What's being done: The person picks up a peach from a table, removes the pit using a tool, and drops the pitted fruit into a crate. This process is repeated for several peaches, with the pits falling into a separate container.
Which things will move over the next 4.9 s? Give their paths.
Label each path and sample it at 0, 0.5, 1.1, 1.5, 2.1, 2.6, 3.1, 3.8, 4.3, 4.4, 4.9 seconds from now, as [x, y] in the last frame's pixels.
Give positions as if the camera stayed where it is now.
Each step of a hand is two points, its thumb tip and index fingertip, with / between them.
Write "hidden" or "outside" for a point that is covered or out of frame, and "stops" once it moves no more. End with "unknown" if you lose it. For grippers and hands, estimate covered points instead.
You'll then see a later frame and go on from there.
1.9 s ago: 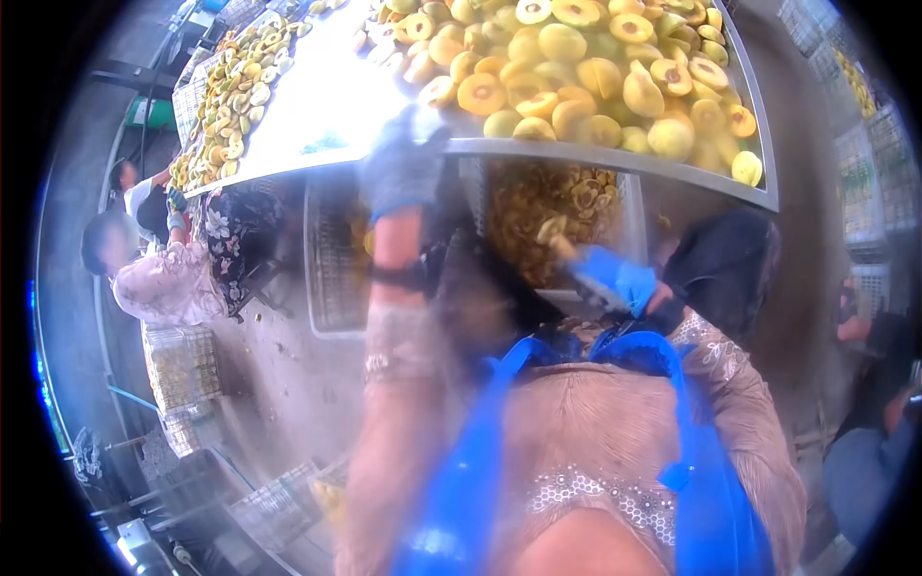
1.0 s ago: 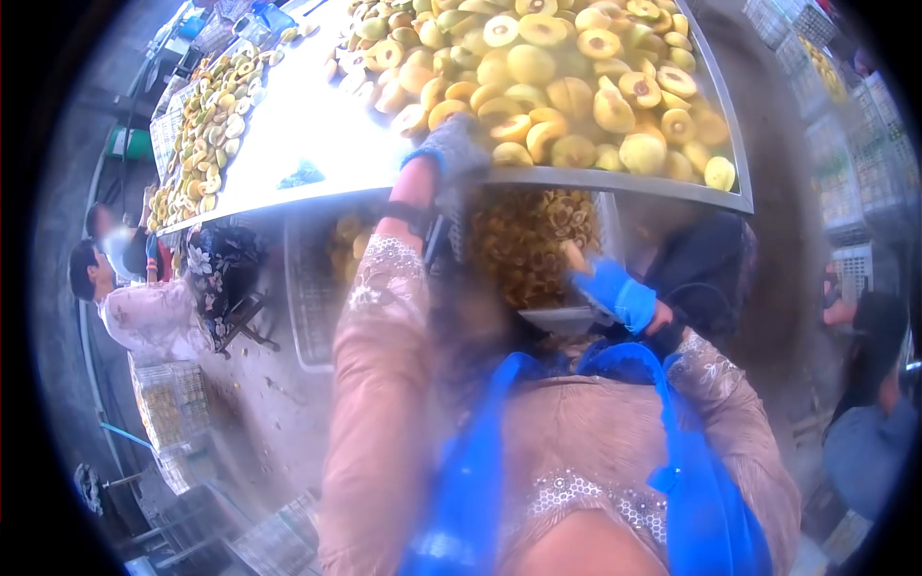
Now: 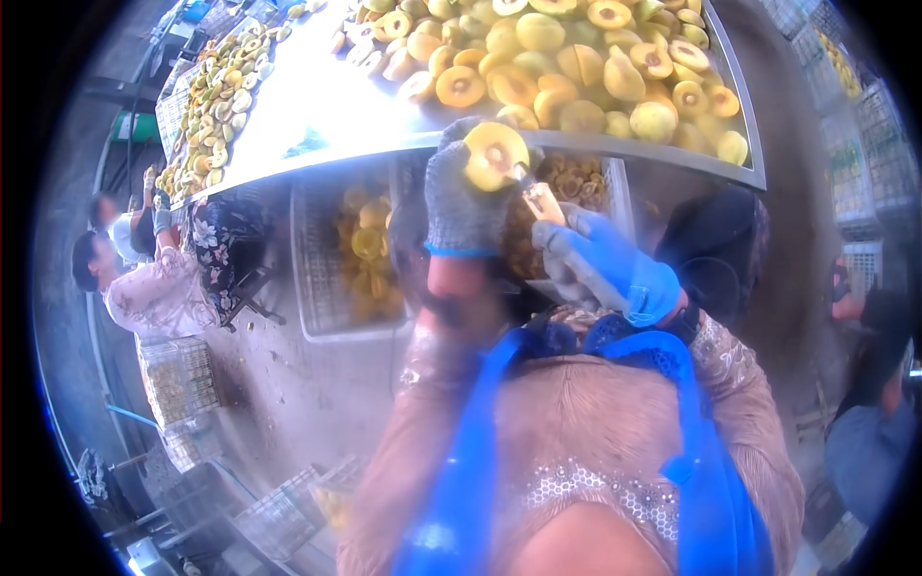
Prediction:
wooden-handled pitting tool: [542, 202] [553, 207] [565, 201] [571, 206] [575, 212] [574, 213] [574, 215] [570, 219] [556, 229] [548, 225] [579, 219]
yellow peach half: [494, 156] [512, 176] [538, 172] [526, 179] [547, 182] [556, 177] [556, 179] [561, 184] [561, 198] [547, 193] hidden
left hand: [521, 155]/[501, 124] [500, 163]/[510, 138] [531, 164]/[518, 136] [516, 166]/[509, 150] [539, 175]/[524, 144] [537, 170]/[532, 139] [542, 158]/[539, 140] [543, 157]/[548, 150] [518, 163]/[565, 160] [492, 161]/[539, 153] [406, 142]/[365, 117]
right hand: [540, 233]/[540, 240] [551, 235]/[553, 251] [559, 226]/[555, 231] [562, 230]/[551, 231] [563, 241]/[564, 254] [566, 262]/[555, 255] [568, 247]/[572, 267] [567, 246]/[574, 265] [574, 255]/[584, 266] [569, 262]/[577, 271] [578, 228]/[582, 246]

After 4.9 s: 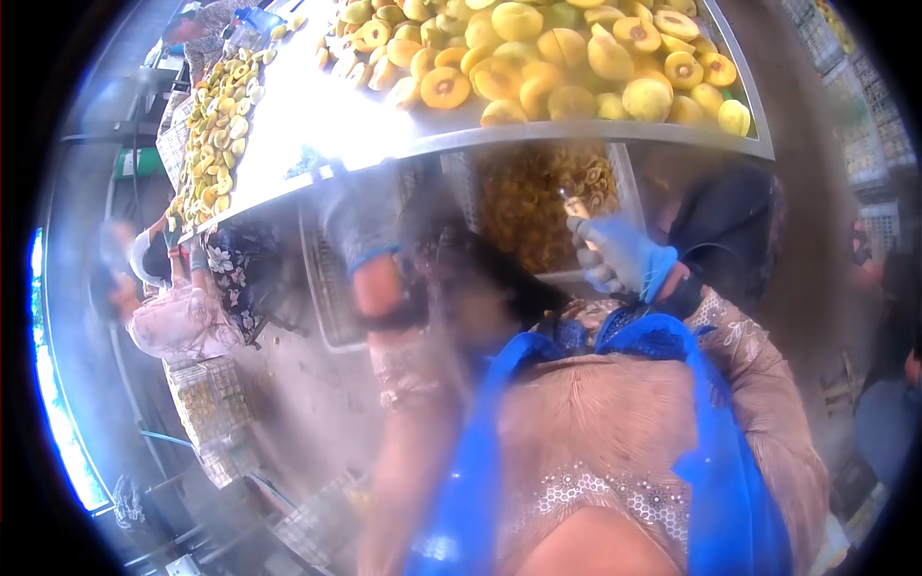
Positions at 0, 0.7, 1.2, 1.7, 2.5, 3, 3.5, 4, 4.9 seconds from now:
wooden-handled pitting tool: [576, 212] [571, 188] [561, 198] [568, 163] [557, 220] [579, 247] [566, 230] [565, 237] [556, 252]
yellow peach half: [503, 115] [485, 121] [524, 160] [538, 178] [523, 198] [549, 224] [542, 207] [551, 206] [543, 221]
left hand: [390, 156]/[345, 138] [444, 84]/[468, 88] [521, 142]/[525, 126] [532, 178]/[533, 148] [471, 170]/[519, 160] [558, 183]/[559, 189] [523, 184]/[540, 170] [530, 169]/[556, 183] [519, 180]/[548, 193]
right hand: [576, 222]/[582, 240] [572, 211]/[584, 235] [557, 227]/[556, 235] [558, 197]/[543, 196] [560, 247]/[543, 201] [579, 278]/[565, 246] [564, 276]/[552, 252] [566, 277]/[570, 285] [557, 265]/[565, 277]

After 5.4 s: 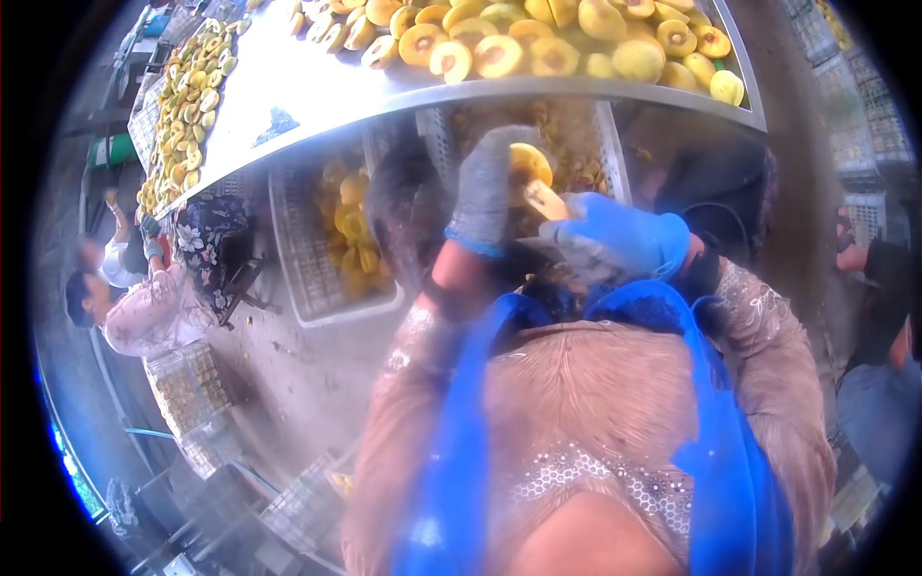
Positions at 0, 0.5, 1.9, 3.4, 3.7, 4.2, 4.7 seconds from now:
wooden-handled pitting tool: [546, 202] [542, 204] [544, 180] [526, 152] [544, 173] [539, 187] [545, 199]
yellow peach half: [529, 168] [528, 162] [299, 178] hidden hidden hidden hidden
yellow peach half: [451, 60] [451, 60] [451, 60] [499, 119] [521, 135] [526, 147] [346, 153]
left hand: [506, 137]/[528, 137] [498, 131]/[530, 136] [313, 126]/[302, 133] [495, 108]/[464, 81] [506, 96]/[514, 94] [480, 94]/[522, 108] [338, 117]/[335, 117]
right hand: [547, 228]/[554, 240] [550, 237]/[557, 248] [543, 215]/[547, 210] [520, 179]/[526, 188] [547, 208]/[541, 206] [543, 217]/[566, 232] [544, 215]/[543, 207]

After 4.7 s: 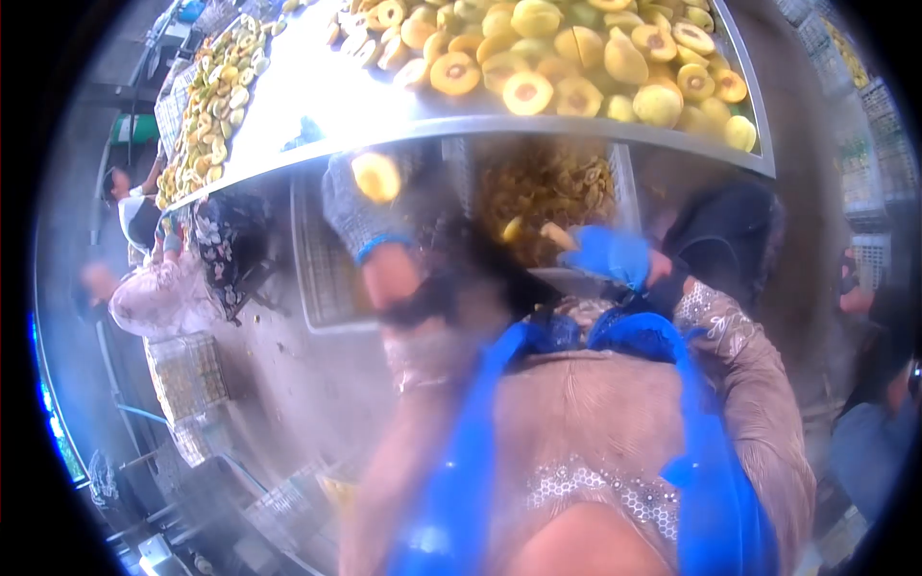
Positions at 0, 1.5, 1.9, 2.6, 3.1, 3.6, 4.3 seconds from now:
wooden-handled pitting tool: [559, 236] [549, 186] [566, 202] [578, 213] [559, 224] [575, 218] [590, 181]
yellow peach half: [454, 73] [526, 159] [551, 171] [567, 175] [561, 184] hidden hidden
left hand: [372, 141]/[367, 139] [496, 127]/[508, 120] [539, 146]/[534, 133] [546, 144]/[554, 142] [527, 149]/[556, 147] [430, 128]/[400, 106] [535, 78]/[523, 69]
right hand: [556, 252]/[556, 244] [540, 217]/[544, 222] [559, 234]/[562, 239] [571, 240]/[588, 260] [573, 240]/[582, 257] [572, 238]/[582, 245] [596, 199]/[588, 209]

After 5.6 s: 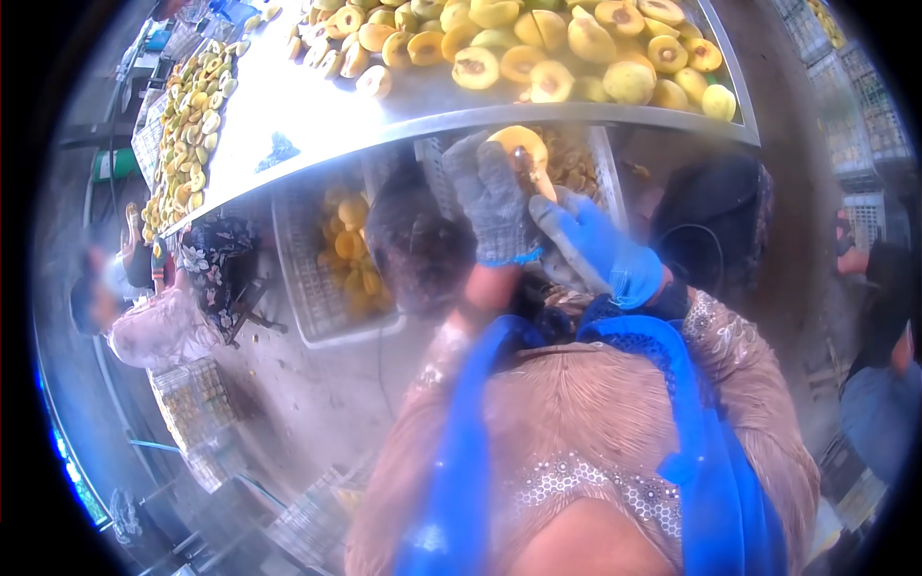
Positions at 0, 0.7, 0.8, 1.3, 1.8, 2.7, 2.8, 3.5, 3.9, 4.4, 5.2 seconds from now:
wooden-handled pitting tool: [540, 181] [537, 183] [539, 185] [541, 178] [530, 209] [547, 202] [550, 200] [551, 125] [556, 153] [560, 184] [554, 203]
yellow peach half: [519, 154] [515, 151] [518, 154] [520, 150] [528, 172] hidden hidden hidden hidden hidden hidden
yellow peach half: [373, 82] [373, 82] [373, 82] [373, 82] [373, 82] [368, 81] [377, 79] [491, 145] [530, 169] [504, 170] [521, 172]
left hand: [509, 152]/[486, 138] [498, 139]/[497, 120] [503, 143]/[499, 123] [492, 130]/[506, 116] [491, 128]/[531, 137] [372, 73]/[352, 67] [386, 74]/[368, 66] [466, 135]/[460, 121] [514, 156]/[507, 147] [464, 153]/[482, 137] [514, 166]/[511, 141]
right hand: [535, 204]/[525, 216] [531, 222]/[518, 228] [536, 207]/[532, 215] [534, 200]/[529, 214] [534, 205]/[553, 234] [547, 209]/[552, 229] [548, 206]/[554, 227] [529, 175]/[526, 155] [537, 186]/[539, 167] [544, 216]/[543, 212] [547, 252]/[537, 235]

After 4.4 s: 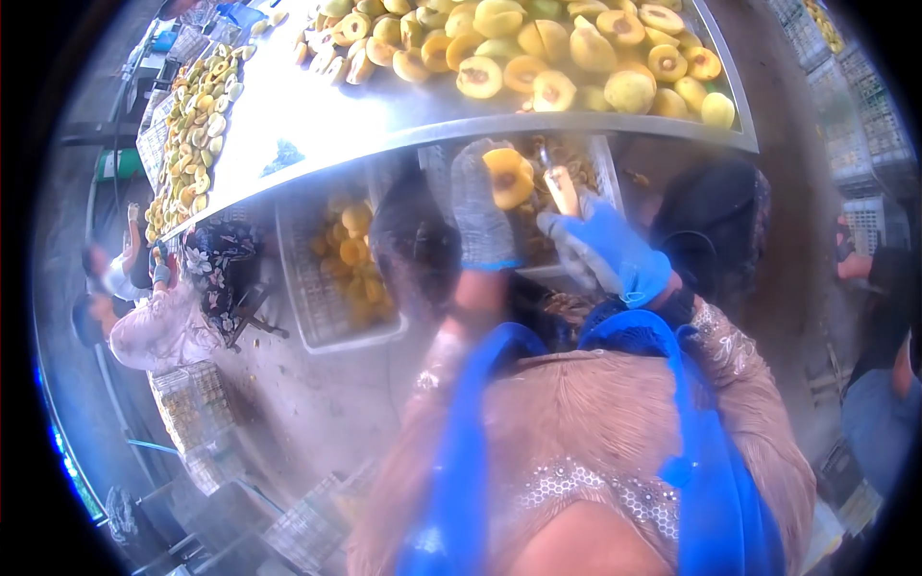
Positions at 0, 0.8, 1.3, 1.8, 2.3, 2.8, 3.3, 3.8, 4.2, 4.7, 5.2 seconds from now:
wooden-handled pitting tool: [562, 190] [556, 209] [550, 206] [547, 213] [542, 219] [525, 249] [515, 260] [542, 237] [667, 208] [605, 203] [584, 234]
yellow peach half: [507, 177] [525, 178] [522, 171] [532, 180] [527, 186] [510, 214] [433, 195] hidden hidden hidden hidden
left hand: [469, 160]/[486, 145] [518, 173]/[514, 148] [507, 164]/[507, 147] [518, 158]/[528, 152] [511, 160]/[526, 157] [470, 183]/[511, 166] [392, 182]/[430, 163] [318, 177]/[278, 179] [418, 57]/[393, 43] [370, 74]/[371, 67] [408, 150]/[460, 140]
right hand: [547, 221]/[546, 218] [550, 257]/[539, 241] [547, 274]/[536, 241] [544, 244]/[557, 254] [540, 242]/[547, 252] [531, 289]/[537, 298] [522, 291]/[525, 300] [548, 269]/[551, 263] [668, 226]/[629, 205] [593, 232]/[590, 226] [577, 281]/[566, 282]

